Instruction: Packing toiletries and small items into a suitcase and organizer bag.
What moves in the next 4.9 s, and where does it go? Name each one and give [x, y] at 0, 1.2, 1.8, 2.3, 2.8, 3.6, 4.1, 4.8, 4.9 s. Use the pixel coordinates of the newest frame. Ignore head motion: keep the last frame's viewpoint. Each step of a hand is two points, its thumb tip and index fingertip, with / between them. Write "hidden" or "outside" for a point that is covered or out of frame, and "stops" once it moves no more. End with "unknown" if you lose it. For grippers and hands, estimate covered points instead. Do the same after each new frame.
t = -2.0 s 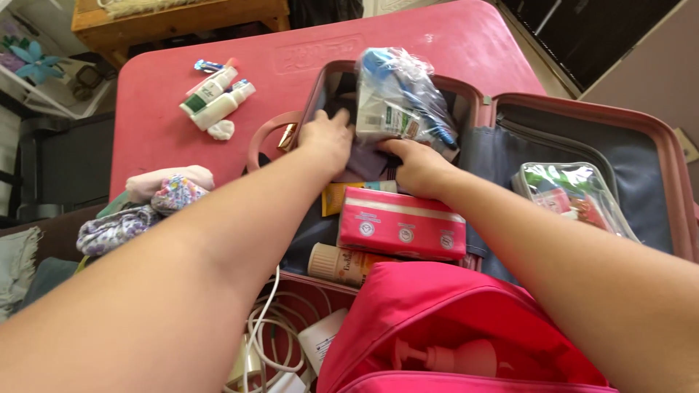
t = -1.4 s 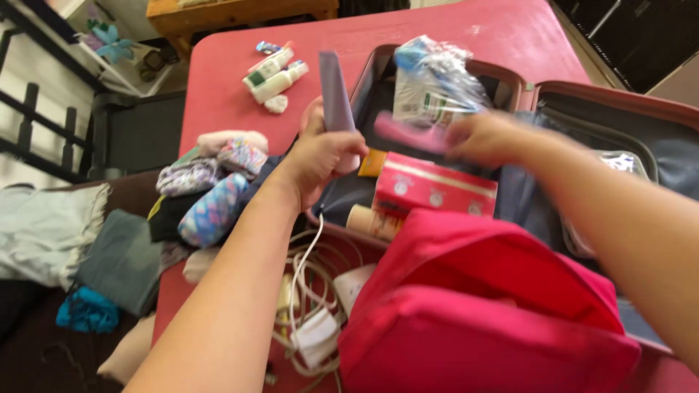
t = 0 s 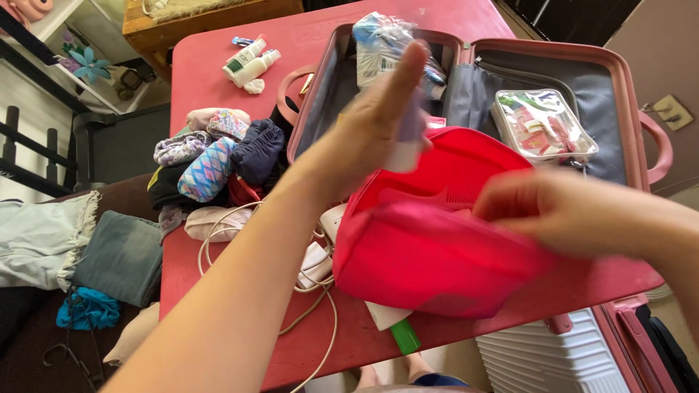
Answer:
bright pink organizer bag: [442, 229] [459, 223] [453, 231] [455, 226] [455, 226] [455, 224] [454, 250] [454, 237] [454, 236]
orange sunscreen tube: [354, 123] [354, 123] [354, 123] [365, 118] [347, 72] [588, 137] [612, 144] [456, 206] [448, 209]
pink bunny tissue pack: [435, 123] [435, 123] [435, 123] [396, 132] [401, 121] stops
left hand: [409, 61]/[425, 105] [399, 318]/[406, 302] [341, 128]/[342, 113] [353, 137]/[347, 118] [337, 80]/[351, 90] [397, 215]/[418, 205] [400, 185]/[420, 181] [437, 360]/[469, 337] [434, 355]/[462, 329]
right hand: [494, 230]/[491, 213] [422, 268]/[408, 244] [433, 108]/[430, 109] [413, 145]/[414, 119] [392, 60]/[386, 54] [583, 116]/[576, 117] [608, 129]/[617, 113] [460, 221]/[461, 189] [453, 216]/[449, 186]

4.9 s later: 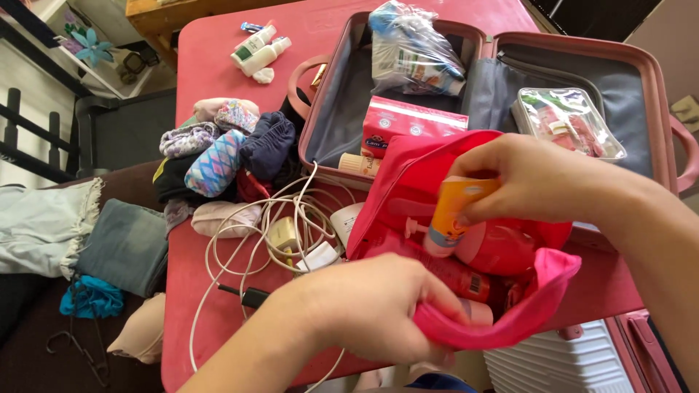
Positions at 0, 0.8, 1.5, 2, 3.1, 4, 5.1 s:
orange sunscreen tube: [453, 214] [424, 248] stops
pink bunny tissue pack: [411, 122] [411, 122] [445, 74] [483, 84] [482, 98] [493, 77] [523, 59]
white powder bottle with orange label: [360, 166] [366, 165] [373, 140] [373, 103] [362, 100] [380, 143] [348, 164]
left hand: [435, 370]/[464, 342] [359, 160]/[356, 146] [369, 148]/[361, 123] [360, 91]/[337, 67] [351, 95]/[327, 77] [366, 141]/[348, 121] [384, 82]/[350, 51]
right hand: [459, 222]/[455, 190] [430, 210]/[411, 208] [449, 102]/[453, 83] [486, 92]/[468, 95] [484, 113]/[469, 117] [496, 85]/[480, 90] [533, 82]/[510, 87]

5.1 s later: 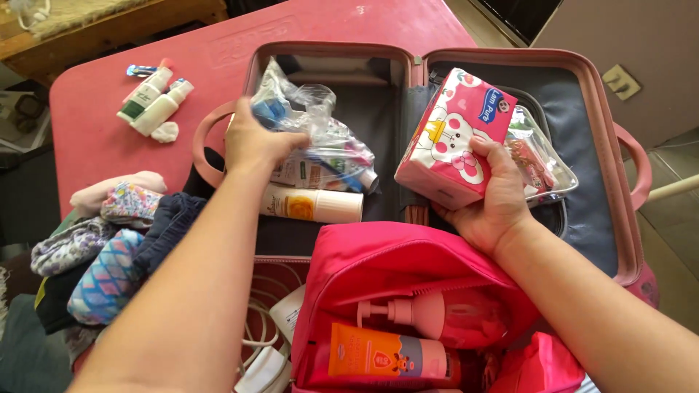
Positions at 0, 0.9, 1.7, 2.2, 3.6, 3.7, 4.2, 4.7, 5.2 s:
pink bunny tissue pack: [459, 139] [456, 238] stops
clear plastic bag of toiletries: [313, 133] [202, 292] [205, 288] [235, 253] [167, 296] [219, 317] [212, 338] [212, 332] [191, 348]
left hand: [305, 139]/[258, 104] [282, 79]/[276, 85] [310, 36]/[292, 25] [297, 91]/[297, 96] [272, 133]/[223, 83] [230, 147]/[159, 117] [263, 173]/[272, 163] [261, 153]/[260, 154] [285, 102]/[279, 107]
right hand: [476, 139]/[451, 137] [354, 164]/[371, 93] [325, 114]/[303, 130] [328, 113]/[309, 140] [330, 150]/[333, 128] [329, 153]/[340, 114] [332, 141]/[338, 119] [315, 166]/[311, 165] [281, 162]/[283, 141]

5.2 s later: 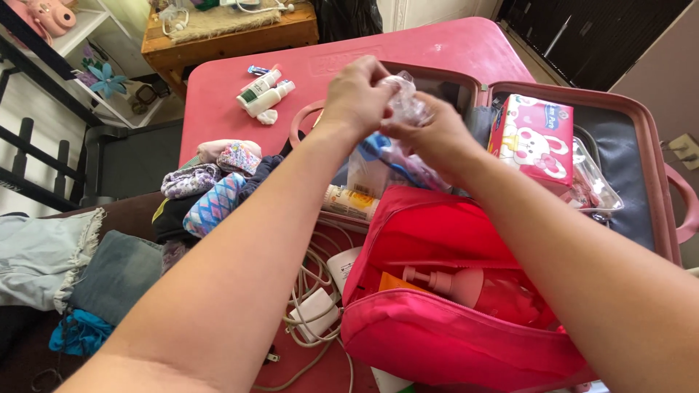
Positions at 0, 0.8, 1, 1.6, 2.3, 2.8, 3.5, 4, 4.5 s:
clear plastic bag of toiletries: [391, 147] [406, 158] [403, 158] [393, 161] [393, 175] [395, 176] [396, 163] stops
left hand: [397, 80]/[390, 84] [411, 148]/[416, 150] [415, 146]/[418, 148] [399, 143]/[404, 144] [407, 136]/[409, 143] [398, 150]/[402, 148] [405, 131]/[400, 125] [396, 159]/[397, 120] [411, 154]/[418, 126]
right hand: [383, 124]/[385, 111] [389, 118]/[397, 85] [392, 114]/[395, 105] [434, 127]/[382, 93] [409, 152]/[403, 123] [412, 140]/[415, 148] [413, 163]/[425, 125] [390, 134]/[392, 123] [386, 117]/[387, 107]

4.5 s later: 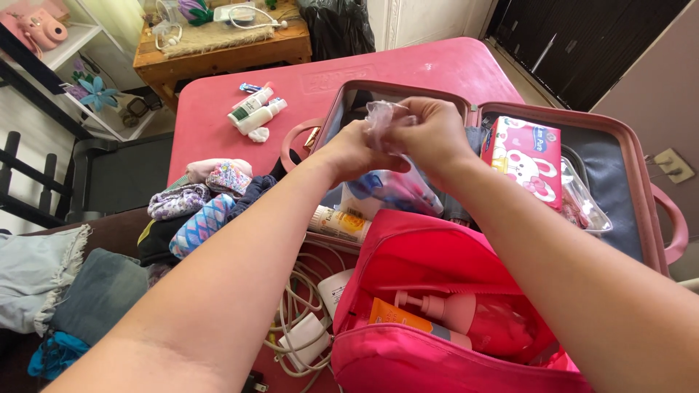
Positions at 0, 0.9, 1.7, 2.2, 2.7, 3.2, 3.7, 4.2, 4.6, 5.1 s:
left hand: [406, 168]/[413, 140] [389, 152]/[392, 145] [375, 145]/[368, 146] [357, 163]/[359, 159] [368, 141]/[368, 144] [357, 161]/[357, 160] [363, 159]/[362, 156] [377, 144]/[369, 145] [373, 141]/[368, 140] [378, 159]/[398, 145]
right hand: [381, 131]/[382, 122] [411, 122]/[408, 123] [401, 157]/[397, 171] [397, 161]/[393, 173] [399, 131]/[390, 126] [375, 157]/[371, 159] [375, 148]/[376, 142] [394, 132]/[386, 126] [378, 121]/[375, 125] [392, 144]/[387, 144]

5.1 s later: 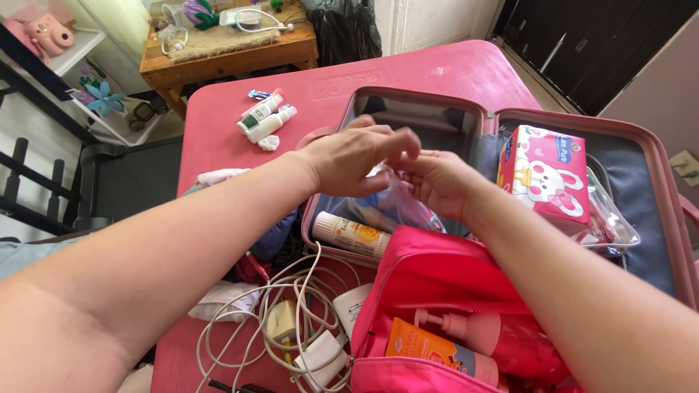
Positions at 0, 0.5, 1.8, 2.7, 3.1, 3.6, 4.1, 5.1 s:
clear plastic bag of toiletries: [391, 203] [388, 191] [405, 191] [381, 188] [388, 185] [392, 188] [393, 189] [388, 191]
left hand: [389, 176]/[411, 161] [398, 151]/[380, 127] [408, 160]/[408, 161] [401, 134]/[395, 142] [382, 144]/[395, 138] [382, 143]/[383, 151] [382, 147]/[382, 151] [390, 136]/[374, 109]
right hand: [402, 156]/[396, 156] [405, 159]/[410, 157] [424, 146]/[413, 145] [401, 144]/[387, 157] [412, 146]/[405, 147] [389, 110]/[385, 134] [402, 113]/[387, 122] [400, 136]/[421, 136]

